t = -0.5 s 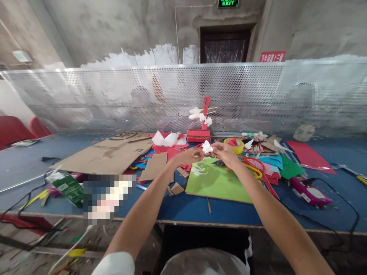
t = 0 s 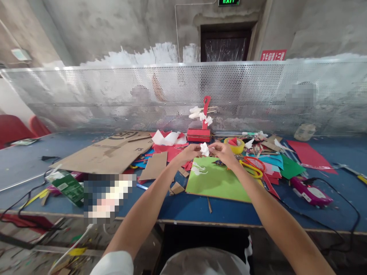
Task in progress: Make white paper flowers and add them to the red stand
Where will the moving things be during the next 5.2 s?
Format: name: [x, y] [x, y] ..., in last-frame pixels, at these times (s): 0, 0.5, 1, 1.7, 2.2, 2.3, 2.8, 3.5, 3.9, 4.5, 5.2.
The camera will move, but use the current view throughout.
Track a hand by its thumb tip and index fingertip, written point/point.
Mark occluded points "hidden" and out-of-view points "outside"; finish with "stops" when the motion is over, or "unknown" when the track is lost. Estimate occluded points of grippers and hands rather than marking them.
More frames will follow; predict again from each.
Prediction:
white paper flower: [205, 150] [214, 146] [214, 144] [206, 149] [204, 152] [204, 153] [204, 155] [205, 154] [209, 148] [205, 147] [202, 145]
left hand: [206, 154]/[208, 152] [203, 148]/[205, 152] [191, 165]/[197, 164] [194, 160]/[197, 160] [200, 151]/[203, 151] [199, 153]/[203, 153] [199, 156]/[204, 155] [202, 155]/[205, 155] [202, 150]/[207, 147] [210, 150]/[211, 144] [207, 146]/[207, 144]
right hand: [208, 150]/[208, 148] [216, 147]/[217, 143] [216, 147]/[217, 143] [211, 150]/[211, 148] [209, 152]/[207, 145] [208, 153]/[206, 146] [206, 156]/[204, 153] [207, 154]/[205, 150] [212, 150]/[210, 146] [210, 148]/[209, 145] [210, 147]/[207, 142]

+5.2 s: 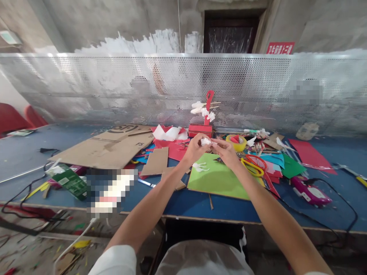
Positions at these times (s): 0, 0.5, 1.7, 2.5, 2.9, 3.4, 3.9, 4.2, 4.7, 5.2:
white paper flower: [205, 142] [219, 143] [208, 149] [206, 154] [207, 152] [212, 148] [214, 146] [212, 146] [208, 149] [208, 151]
left hand: [211, 143]/[210, 142] [211, 147]/[214, 137] [198, 149]/[201, 149] [206, 146]/[210, 146] [203, 147]/[210, 147] [205, 141]/[211, 144] [196, 164]/[198, 162] [195, 160]/[197, 161] [202, 151]/[205, 152] [203, 154]/[207, 154]
right hand: [213, 145]/[211, 140] [221, 144]/[222, 142] [214, 149]/[214, 147] [210, 154]/[210, 144] [211, 151]/[210, 145] [215, 149]/[216, 146] [218, 147]/[219, 144] [216, 147]/[217, 144] [213, 148]/[214, 146] [212, 151]/[212, 149]

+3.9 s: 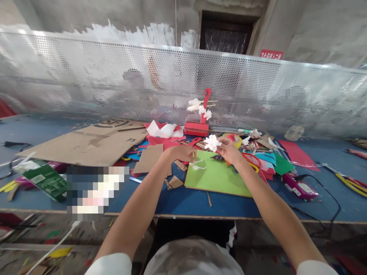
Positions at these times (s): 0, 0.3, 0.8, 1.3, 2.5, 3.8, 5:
white paper flower: [212, 143] [210, 143] [207, 146] [207, 148] [209, 143] [209, 136] [212, 141]
left hand: [193, 161]/[195, 160] [192, 158]/[194, 158] [200, 148]/[203, 150] [201, 151]/[205, 151] [195, 170]/[197, 166] [209, 143]/[208, 141] [217, 150]/[213, 128]
right hand: [217, 144]/[217, 141] [215, 143]/[215, 142] [212, 145]/[212, 143] [211, 147]/[210, 146] [215, 144]/[215, 140] [214, 141]/[215, 138] [216, 144]/[216, 141]

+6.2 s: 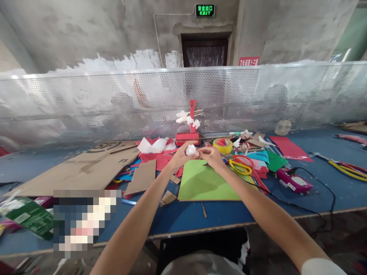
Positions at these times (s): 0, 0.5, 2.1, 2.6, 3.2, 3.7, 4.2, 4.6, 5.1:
white paper flower: [191, 150] [192, 141] [188, 143] [187, 144] [186, 143] [185, 142] [188, 139] [189, 141] [191, 137]
small white paper strip: hidden hidden hidden hidden hidden [187, 145] [187, 145] [192, 146] [195, 142]
left hand: [198, 154]/[197, 143] [198, 147]/[199, 140] [187, 148]/[188, 147] [186, 148]/[188, 148] [185, 147]/[187, 147] [186, 147]/[187, 146] [189, 146]/[191, 144] [191, 147]/[192, 146] [195, 143]/[194, 141]
right hand: [196, 153]/[196, 152] [197, 145]/[198, 143] [209, 139]/[209, 138] unknown

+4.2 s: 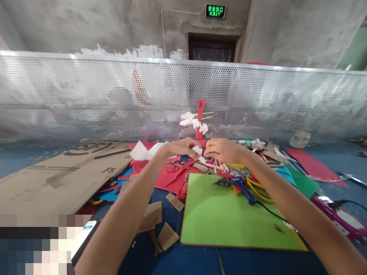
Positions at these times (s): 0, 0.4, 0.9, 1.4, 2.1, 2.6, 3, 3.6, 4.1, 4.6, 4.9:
white paper flower: [197, 150] [200, 152] [203, 147] [204, 132] [196, 135] [206, 143] [200, 138] [199, 145] [205, 129] [207, 134] [206, 135]
small white paper strip: [202, 160] [206, 162] [212, 157] [218, 136] [206, 138] [217, 149] hidden hidden hidden hidden hidden
left hand: [199, 159]/[201, 157] [203, 161]/[203, 159] [209, 157]/[207, 153] [214, 137]/[211, 132] [199, 139]/[198, 135] [213, 149]/[211, 146] [207, 143]/[205, 142] [201, 144]/[206, 134] [206, 138]/[200, 148] [202, 142]/[200, 147] [203, 142]/[197, 148]
right hand: [206, 154]/[203, 158] [208, 156]/[206, 158] [213, 150]/[212, 151] [213, 135]/[214, 136] [209, 142]/[205, 145] [215, 138]/[211, 137] [208, 140]/[209, 138] [207, 145]/[214, 142] [212, 134]/[222, 135] [208, 141]/[208, 139] [208, 143]/[208, 142]

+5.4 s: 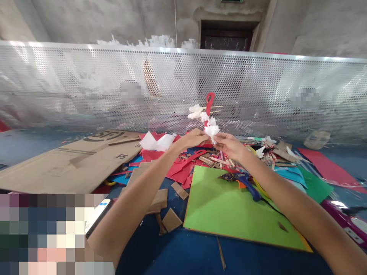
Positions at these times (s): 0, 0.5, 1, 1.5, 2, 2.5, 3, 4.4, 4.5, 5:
white paper flower: [212, 131] [211, 130] [213, 131] [212, 131] [218, 129] [217, 130] [216, 134] [212, 141] [213, 142] [212, 139]
left hand: [209, 138]/[202, 144] [208, 140]/[206, 144] [209, 138]/[207, 144] [214, 139]/[206, 147] [213, 140]/[212, 147] [211, 138]/[209, 144] [212, 143]/[211, 149] [200, 148]/[196, 148] [200, 150]/[196, 149] [206, 147]/[203, 151]
right hand: [213, 139]/[214, 136] [212, 137]/[214, 135] [214, 137]/[214, 137] [213, 136]/[213, 139] [221, 136]/[221, 137] [218, 136]/[216, 136] [215, 141]/[214, 139] [216, 145]/[215, 147] [215, 148]/[214, 147] [215, 145]/[211, 141]

